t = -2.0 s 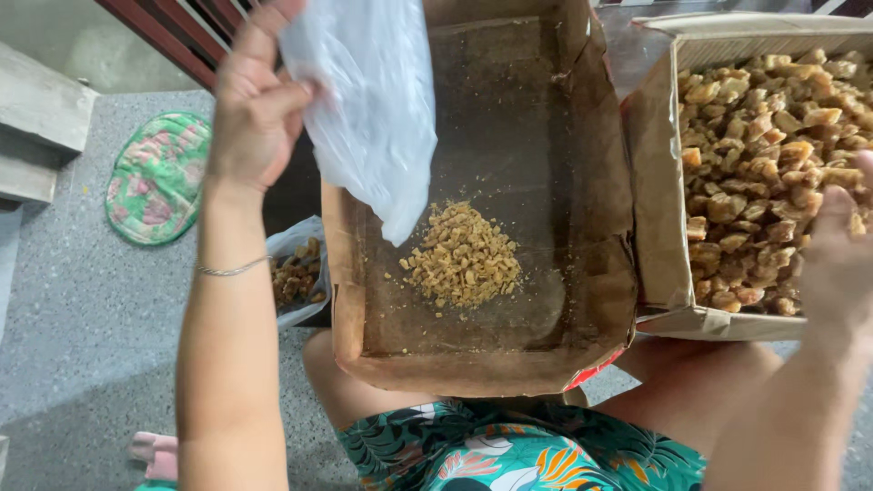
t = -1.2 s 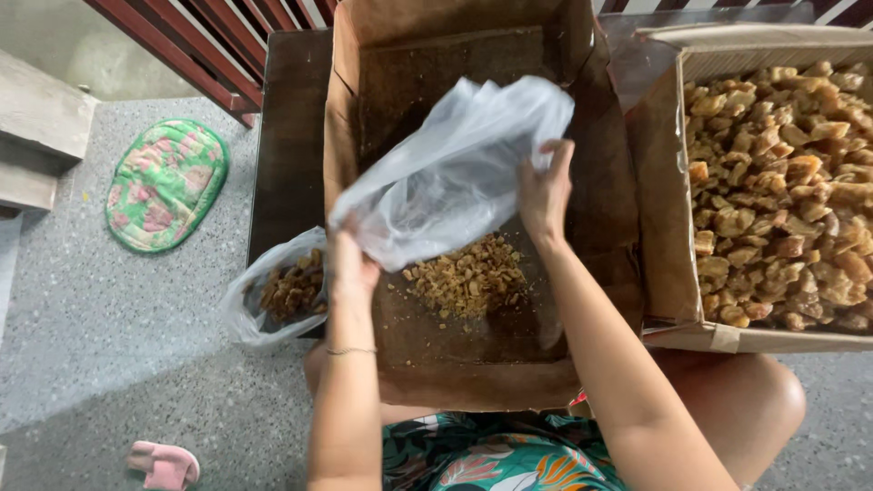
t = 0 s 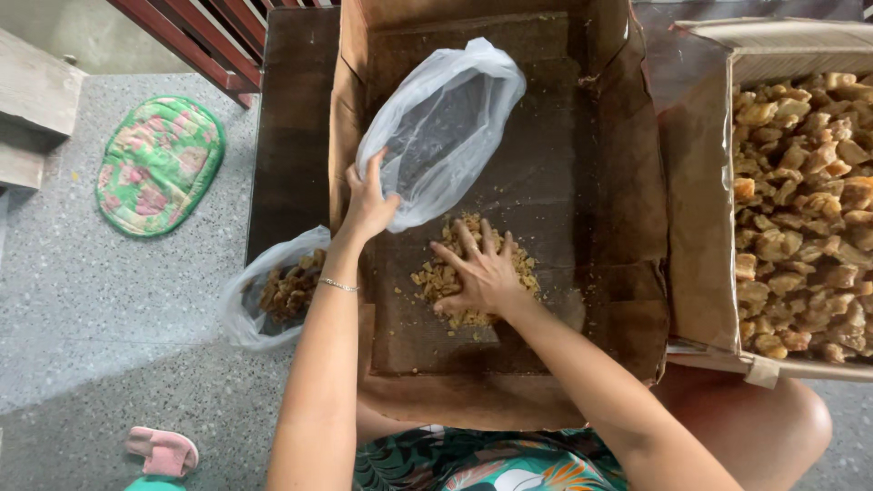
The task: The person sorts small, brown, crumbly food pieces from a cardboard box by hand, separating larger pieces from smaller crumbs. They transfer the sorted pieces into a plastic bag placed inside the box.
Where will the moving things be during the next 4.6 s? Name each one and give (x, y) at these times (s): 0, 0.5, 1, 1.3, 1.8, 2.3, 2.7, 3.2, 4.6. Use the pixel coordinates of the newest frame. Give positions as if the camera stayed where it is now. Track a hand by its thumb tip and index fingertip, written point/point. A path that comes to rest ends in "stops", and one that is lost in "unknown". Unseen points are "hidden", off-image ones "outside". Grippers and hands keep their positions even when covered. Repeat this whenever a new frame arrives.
white translucent plastic bag: (439, 134) (465, 139) (479, 130) (458, 117) stops
pile of small brown crumbs: (472, 273) (471, 282) (478, 281) (478, 281) (479, 276) (496, 267) (454, 111) stops
left hand: (390, 197)/(381, 149) (398, 187)/(391, 138) (405, 180)/(401, 120) (413, 225)/(408, 213) (471, 263)/(468, 242) (483, 235)/(489, 224) (420, 85)/(437, 82) (432, 95)/(422, 78) (411, 315)/(410, 292)
right hand: (439, 314)/(433, 244) (459, 276)/(456, 251) (443, 121)/(438, 105) (539, 223)/(546, 206) (485, 266)/(487, 244) (504, 241)/(496, 226) (478, 67)/(458, 80) (487, 72)/(483, 70) (465, 307)/(465, 270)

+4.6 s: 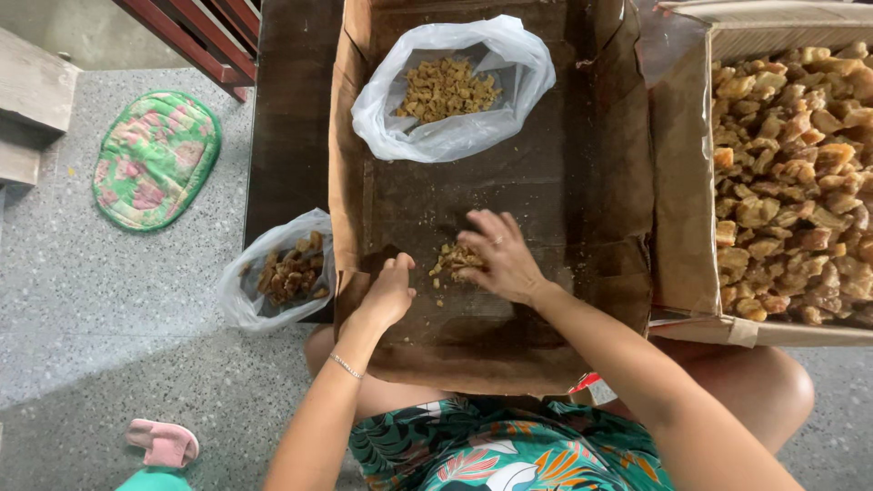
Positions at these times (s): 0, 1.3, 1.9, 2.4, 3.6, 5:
left hand: (409, 288)/(408, 266) (396, 211)/(397, 200) (393, 211)/(395, 198) (377, 210)/(373, 196) (384, 208)/(376, 196) (389, 205)/(382, 195)
right hand: (462, 278)/(462, 242) (463, 79)/(456, 80) (457, 75)/(457, 67) (421, 255)/(426, 225) (437, 273)/(445, 270) (457, 45)/(458, 50)

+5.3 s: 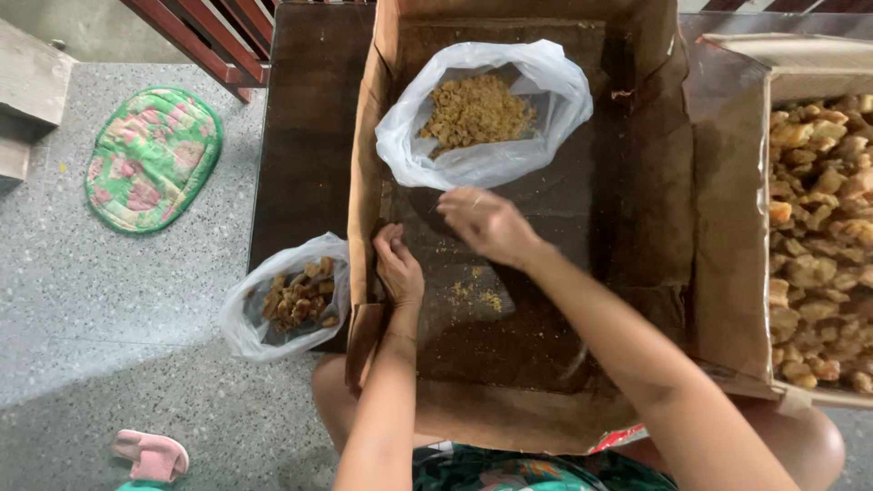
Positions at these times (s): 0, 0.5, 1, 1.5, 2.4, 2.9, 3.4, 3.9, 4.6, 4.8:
left hand: (394, 238)/(391, 224) (401, 247)/(403, 234) (472, 360)/(454, 361) (491, 329)/(477, 334) (461, 304)/(457, 310) (422, 289)/(425, 287) (431, 302)/(426, 290) stops
right hand: (449, 218)/(441, 209) (516, 298)/(506, 281) (495, 339)/(498, 337) (543, 314)/(551, 309) (505, 286)/(506, 279) (522, 301)/(504, 278) (521, 318)/(505, 305) (509, 344)/(489, 316) (506, 253)/(501, 242) (511, 121)/(502, 110)

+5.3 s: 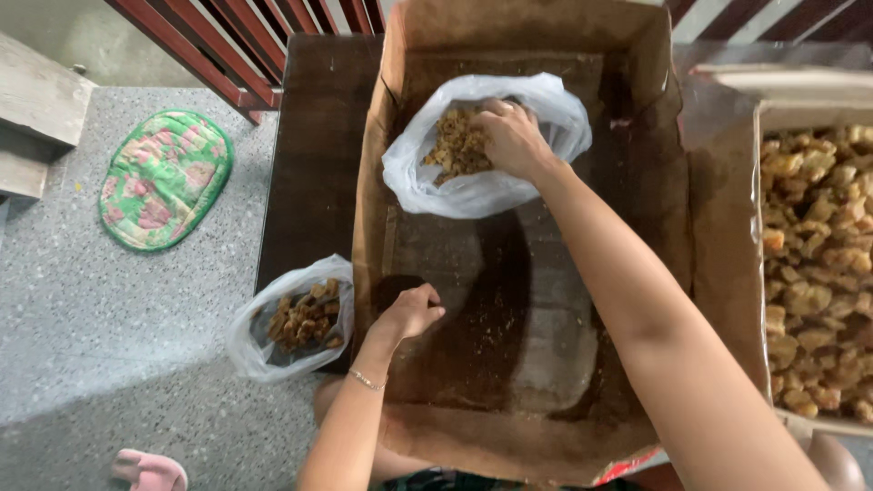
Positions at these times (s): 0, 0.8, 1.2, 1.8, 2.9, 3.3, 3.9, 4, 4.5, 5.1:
white translucent plastic bag: (483, 145) (406, 92) (256, 143) (283, 187) (382, 328) stops
pile of small brown crumbs: (461, 142) (425, 125) (274, 164) (292, 199) (392, 323) stops
cardboard box of large brown food chunks: (821, 266) (821, 266) (821, 266) (821, 266) (821, 266) (821, 266) (711, 265) (696, 269) (652, 272) (677, 303)
left hand: (443, 310)/(435, 297) (339, 137)/(327, 79) (243, 207)/(211, 169) (283, 251)/(270, 232) (664, 378)/(642, 329) (783, 371)/(735, 305) (817, 335)/(766, 275) (774, 335)/(725, 293) (715, 281)/(688, 263) (725, 308)/(690, 310)
right hand: (488, 138)/(470, 124) (492, 19)/(485, 10) (315, 66)/(311, 53) (388, 132)/(386, 106) (689, 391)/(695, 341) outside outside outside outside outside

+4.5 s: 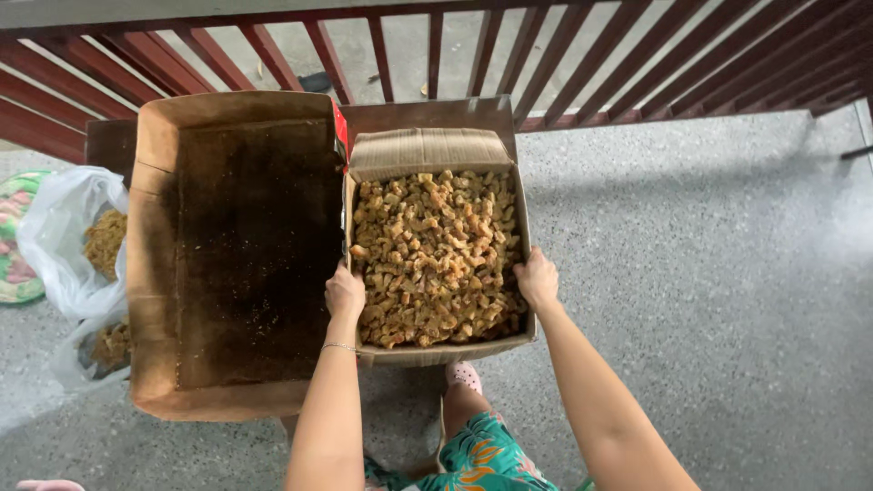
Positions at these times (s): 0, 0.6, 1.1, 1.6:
cardboard box of large brown food chunks: (436, 255) (466, 274) (466, 288) (483, 300)
left hand: (356, 271)/(349, 262) (386, 284)/(377, 288) (384, 296)/(381, 294) (378, 327)/(374, 329)
right hand: (518, 266)/(530, 253) (540, 265)/(547, 259) (543, 279)/(545, 265) (576, 288)/(577, 276)

